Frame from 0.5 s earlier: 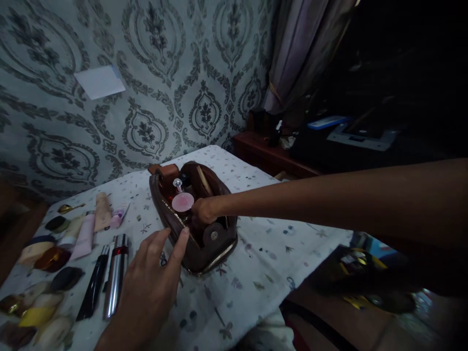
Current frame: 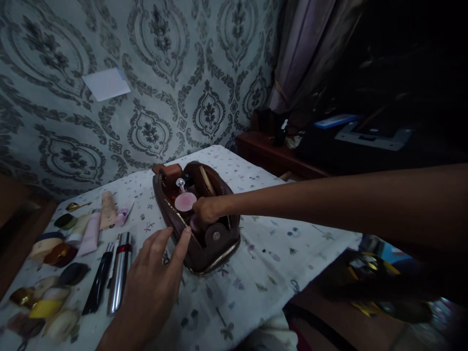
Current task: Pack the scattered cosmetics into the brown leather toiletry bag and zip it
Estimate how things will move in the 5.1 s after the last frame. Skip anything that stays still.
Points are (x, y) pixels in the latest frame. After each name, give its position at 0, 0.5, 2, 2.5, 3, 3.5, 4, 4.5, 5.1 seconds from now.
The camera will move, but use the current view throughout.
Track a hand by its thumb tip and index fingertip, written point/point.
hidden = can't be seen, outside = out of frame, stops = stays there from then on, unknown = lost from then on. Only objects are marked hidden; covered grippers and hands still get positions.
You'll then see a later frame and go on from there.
green jar with dark lid: (66, 223) (66, 223) (66, 223) (58, 214) (82, 233) (113, 274) (115, 287) (141, 287) (199, 196)
left hand: (167, 254)/(187, 232) (168, 254)/(188, 232) (65, 215)/(61, 211) (70, 209)/(69, 205) (63, 235)/(93, 220) (109, 290)/(115, 247) (114, 301)/(110, 255) (136, 302)/(124, 264) (184, 251)/(195, 231)

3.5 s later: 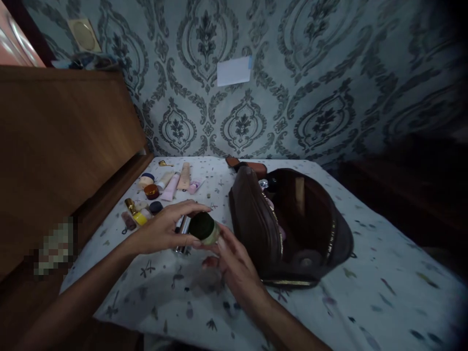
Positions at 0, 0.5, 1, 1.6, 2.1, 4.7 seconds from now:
green jar with dark lid: (204, 229) (209, 241) (244, 258) (330, 212) (294, 234) hidden
left hand: (204, 239)/(212, 209) (205, 250)/(214, 214) (230, 265)/(251, 232) (270, 252)/(295, 242) (288, 276)/(307, 274) (279, 275)/(301, 273)
right hand: (219, 236)/(208, 223) (223, 246)/(216, 228) (231, 280)/(230, 241) (317, 217)/(315, 204) (303, 247)/(297, 238) unknown

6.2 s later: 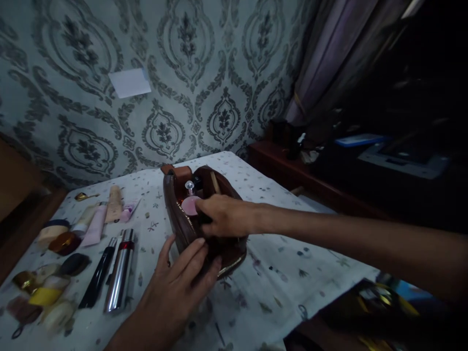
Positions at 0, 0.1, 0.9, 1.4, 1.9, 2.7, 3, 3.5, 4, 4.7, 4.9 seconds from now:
left hand: (196, 271)/(218, 260) (195, 270)/(219, 261) (197, 270)/(220, 261) (197, 271)/(219, 260) (199, 274)/(219, 260) (207, 228)/(207, 227) (208, 224)/(208, 229) (215, 239)/(216, 230) (213, 234)/(216, 231) (203, 224)/(206, 236) (205, 223)/(207, 238)
right hand: (203, 228)/(198, 216) (205, 219)/(201, 209) (221, 237)/(213, 234) (225, 244)/(209, 233) unknown

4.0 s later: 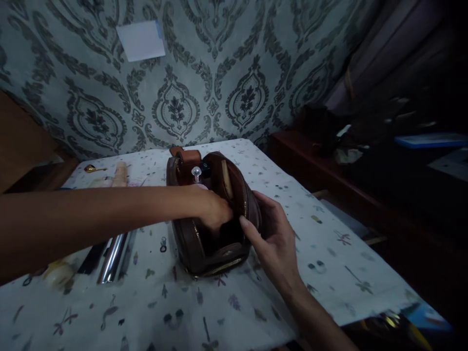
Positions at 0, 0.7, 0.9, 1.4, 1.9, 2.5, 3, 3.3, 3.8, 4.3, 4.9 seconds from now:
small pale yellow jar: (58, 275) (58, 275) (58, 275) (58, 275) (58, 275) (58, 275) (49, 272) (91, 273) (117, 276) (127, 281) (134, 288)
left hand: (215, 229)/(218, 225) (204, 217)/(205, 231) (206, 218)/(207, 235) (49, 193)/(74, 189) (67, 231)/(76, 222) (34, 260)/(55, 250) (38, 293)/(46, 269) (85, 294)/(91, 266) (125, 292)/(119, 275) (121, 298)/(130, 268) (132, 310)/(131, 273)

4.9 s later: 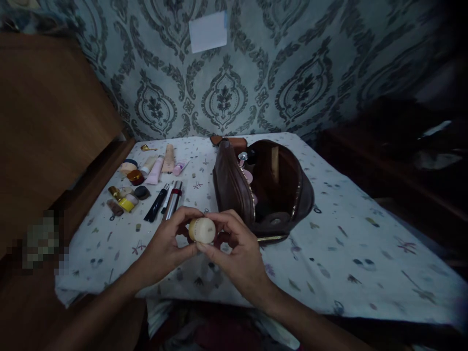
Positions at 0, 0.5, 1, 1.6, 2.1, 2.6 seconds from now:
small pale yellow jar: (202, 231) (220, 235) (301, 182) (255, 199) (256, 205) (258, 211)
left hand: (207, 241)/(205, 218) (221, 248)/(225, 219) (272, 207)/(277, 173) (245, 226)/(270, 224) (242, 228)/(268, 225) (239, 231)/(266, 227)
right hand: (199, 241)/(202, 219) (221, 251)/(225, 219) (310, 181)/(297, 149) (260, 199)/(259, 195) (258, 223)/(269, 213) (262, 207)/(272, 209)

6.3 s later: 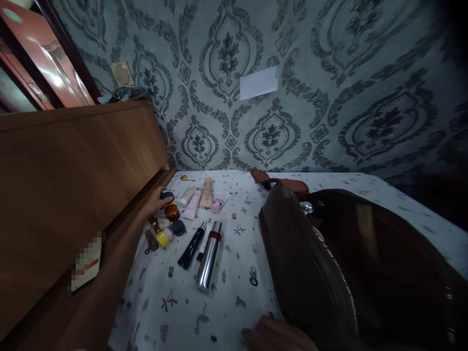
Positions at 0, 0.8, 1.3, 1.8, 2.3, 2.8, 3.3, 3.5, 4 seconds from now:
dark red jar with amber lid: (172, 212) (244, 223) (361, 242) (353, 247) (345, 251) (321, 269) (317, 223) (313, 228) (320, 229)

